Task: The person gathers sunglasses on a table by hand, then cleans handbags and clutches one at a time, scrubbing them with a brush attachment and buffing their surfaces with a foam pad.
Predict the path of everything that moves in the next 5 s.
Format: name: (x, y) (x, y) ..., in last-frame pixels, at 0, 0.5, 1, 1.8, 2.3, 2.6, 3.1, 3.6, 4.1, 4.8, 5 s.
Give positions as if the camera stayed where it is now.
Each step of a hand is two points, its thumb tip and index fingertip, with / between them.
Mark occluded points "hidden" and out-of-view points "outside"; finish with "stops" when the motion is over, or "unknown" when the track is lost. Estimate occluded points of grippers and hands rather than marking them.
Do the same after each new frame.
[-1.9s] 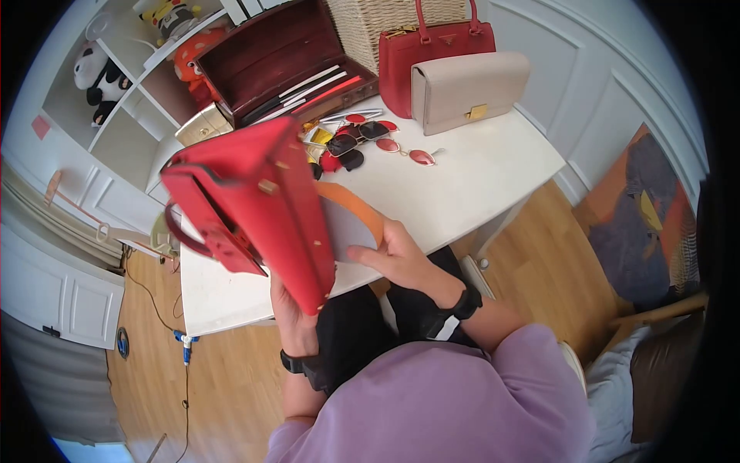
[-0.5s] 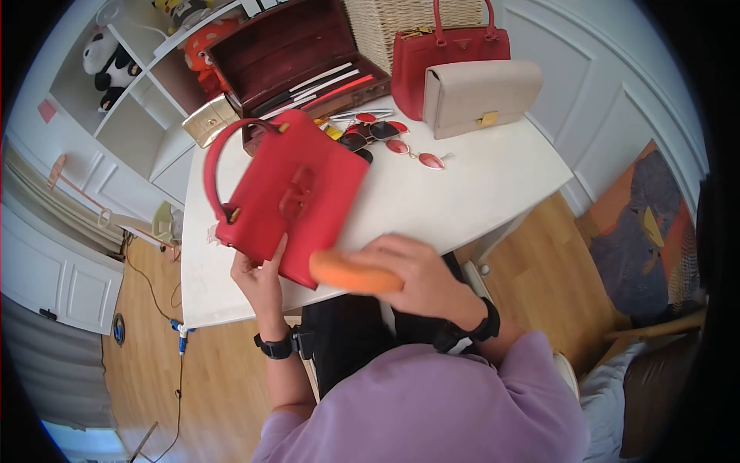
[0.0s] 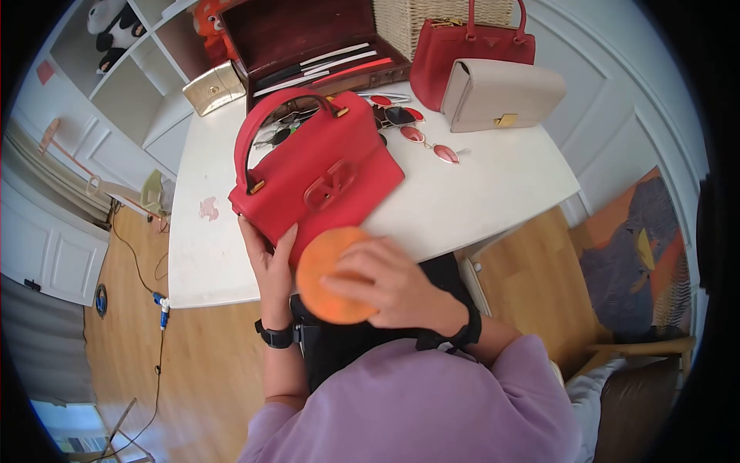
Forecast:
round orange and gray foam pad: (341, 275) (317, 289) (287, 258) (339, 249) (318, 149) (341, 178) (365, 187) (380, 190) (391, 200) (318, 182) (335, 241)
left hand: (290, 226)/(251, 196) (233, 235)/(250, 196) (208, 246)/(254, 204) (297, 225)/(267, 192) (297, 227)/(259, 193) (299, 228)/(261, 193) (296, 226)/(259, 195) (290, 225)/(255, 197) (288, 226)/(251, 195) (305, 230)/(255, 197) (302, 230)/(257, 196)
right hand: (363, 292)/(335, 277) (338, 304)/(303, 293) (309, 292)/(290, 279) (368, 256)/(326, 237) (334, 177)/(288, 142) (363, 211)/(307, 172) (383, 222)/(333, 191) (404, 208)/(363, 179) (411, 203)/(377, 177) (351, 205)/(307, 178) (366, 257)/(326, 238)

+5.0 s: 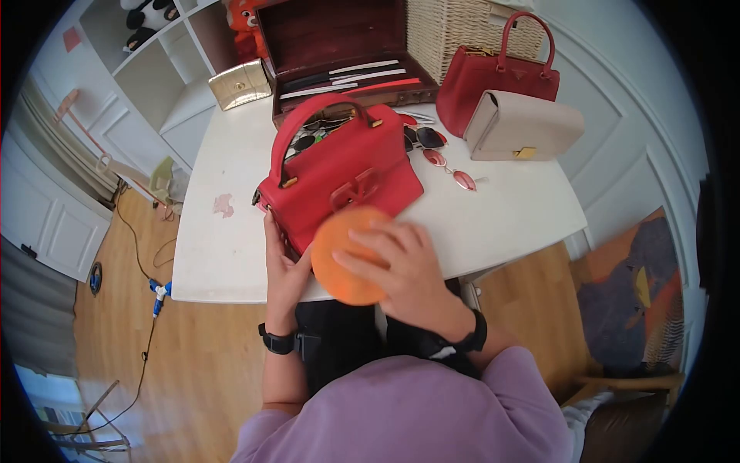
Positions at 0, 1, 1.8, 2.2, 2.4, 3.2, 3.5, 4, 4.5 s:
red top-handle handbag with V clasp: (338, 178) (340, 186) (333, 180) (340, 181) (341, 183) (345, 177) (343, 188) (332, 191) (362, 205)
round orange and gray foam pad: (356, 255) (414, 177) (429, 177) (374, 218) (452, 174) (349, 223) (436, 147) (352, 182) (460, 50)
left hand: (322, 240)/(278, 200) (331, 242)/(289, 199) (325, 237)/(286, 200) (325, 240)/(285, 201) (327, 239)/(287, 200) (324, 244)/(283, 202) (327, 242)/(288, 199) (328, 244)/(290, 200) (326, 248)/(301, 208)
right hand: (384, 274)/(349, 251) (431, 205)/(409, 169) (428, 185)/(450, 162) (378, 225)/(393, 193) (445, 182)/(467, 166) (364, 229)/(381, 189) (434, 166)/(453, 134) (391, 206)/(351, 186) (476, 38)/(484, 4)

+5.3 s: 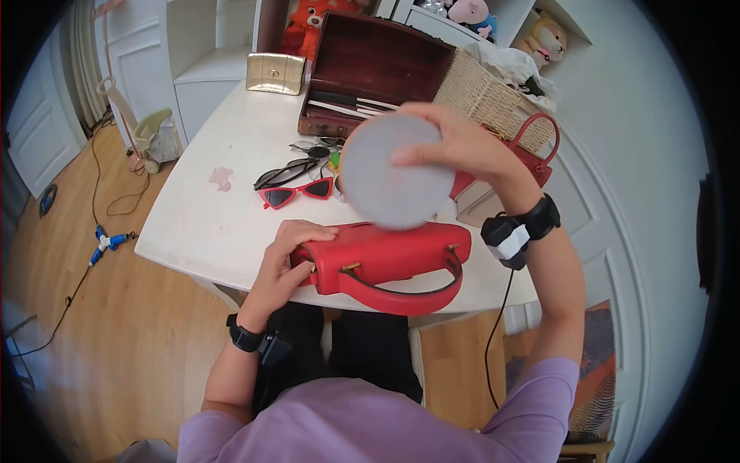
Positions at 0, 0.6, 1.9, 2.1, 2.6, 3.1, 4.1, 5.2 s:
red top-handle handbag with V clasp: (382, 259) (388, 283) (374, 249) (362, 239) (359, 220) (357, 216) (354, 214) (342, 200)
round orange and gray foam pad: (395, 170) (367, 217) (464, 200) (480, 183) (456, 233) (356, 291) (408, 267) (405, 227)
left hand: (311, 268)/(329, 238) (322, 276)/(333, 258) (315, 253)/(313, 224) (311, 247)/(304, 218) (316, 242)/(305, 209) (313, 242)/(297, 203) (309, 239)/(288, 199) (314, 237)/(298, 200)
right hand: (393, 168)/(382, 143) (362, 205)/(351, 182) (466, 217)/(459, 186) (490, 211)/(483, 172) (464, 255)/(466, 222) (382, 310)/(350, 281) (417, 286)/(414, 256) (405, 237)/(424, 216)

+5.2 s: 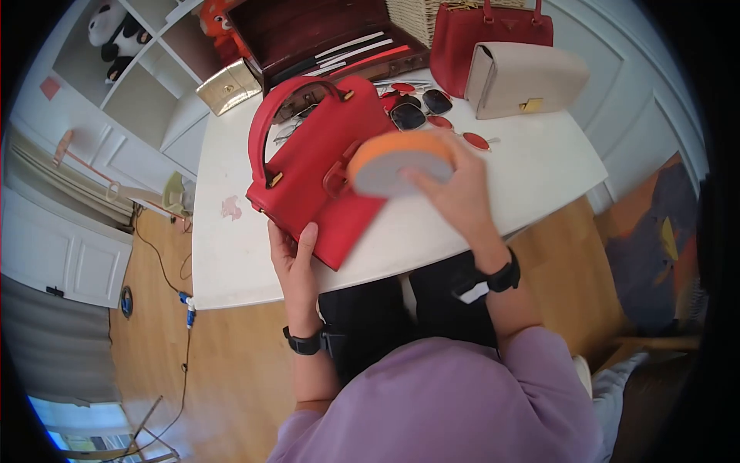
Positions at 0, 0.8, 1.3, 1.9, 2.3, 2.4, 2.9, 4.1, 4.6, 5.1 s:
red top-handle handbag with V clasp: (324, 171) (321, 184) (326, 205) (295, 183) (272, 167) (280, 172) (309, 174) (343, 190) (342, 180) (343, 177)
round orange and gray foam pad: (400, 164) (391, 215) (401, 113) (393, 195) (346, 324) (343, 296) (420, 266) (319, 326) (353, 229) (417, 170)
left hand: (312, 224)/(284, 195) (278, 230)/(283, 209) (258, 239)/(273, 213) (253, 236)/(269, 210) (262, 236)/(268, 214) (277, 234)/(270, 210) (313, 235)/(279, 222) (325, 255)/(272, 213) (347, 267)/(297, 217) (348, 266)/(292, 212)
right hand: (405, 176)/(416, 141) (402, 224)/(408, 177) (421, 147)/(417, 99) (403, 249)/(406, 201) (367, 320)/(349, 311) (371, 293)/(357, 279) (432, 266)/(444, 249) (356, 322)/(317, 316) (388, 254)/(355, 258) (457, 196)/(427, 177)

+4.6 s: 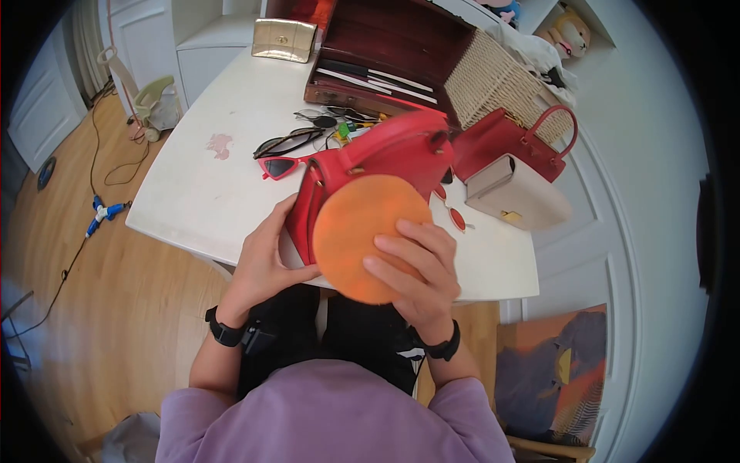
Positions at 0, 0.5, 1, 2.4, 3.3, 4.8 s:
red top-handle handbag with V clasp: (364, 191) (364, 189) (364, 182) (383, 248) (386, 263) (360, 202)
round orange and gray foam pad: (372, 238) (430, 221) (424, 236) (447, 158) (428, 156) (458, 222)
left hand: (324, 267)/(300, 197) (324, 266)/(301, 190) (341, 233)/(314, 167) (325, 248)/(326, 221) (333, 261)/(324, 240) (289, 215)/(284, 179)
right hand: (386, 274)/(367, 264) (444, 255)/(439, 230) (442, 264)/(436, 230) (445, 180)/(445, 126) (430, 159)/(434, 136) (461, 230)/(473, 209)

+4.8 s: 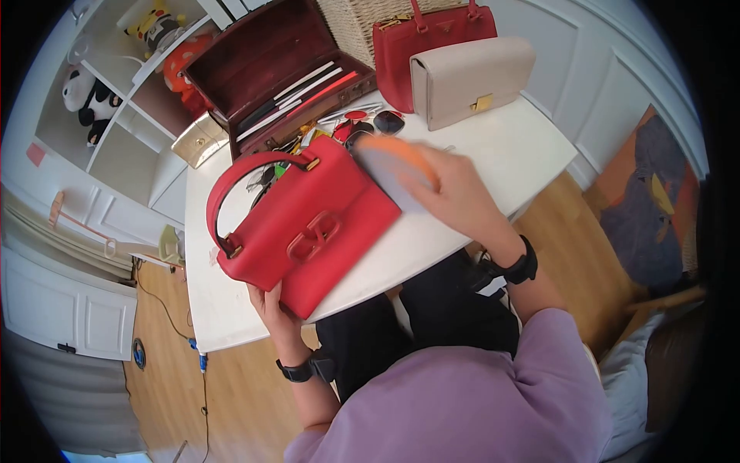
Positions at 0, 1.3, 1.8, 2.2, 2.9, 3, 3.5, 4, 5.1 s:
red top-handle handbag with V clasp: (310, 227) (299, 230) (313, 222) (307, 215) (306, 208) (306, 208) (303, 203) (302, 209) (268, 231)
round orange and gray foam pad: (397, 172) (279, 225) (233, 155) (250, 294) (309, 315) (330, 330) (352, 284) (375, 228) (365, 201)
left hand: (272, 277)/(255, 253) (287, 275)/(266, 245) (288, 274)/(268, 244) (260, 289)/(256, 258) (211, 299)/(253, 248) (226, 289)/(258, 243) (307, 268)/(274, 238) (304, 268)/(275, 242) (237, 283)/(247, 262)
right hand: (405, 178)/(403, 146) (313, 234)/(263, 223) (260, 172)/(219, 139) (275, 322)/(244, 317) (328, 334)/(294, 329) (347, 343)/(315, 339) (377, 294)/(337, 290) (399, 247)/(366, 227) (367, 211)/(360, 179)

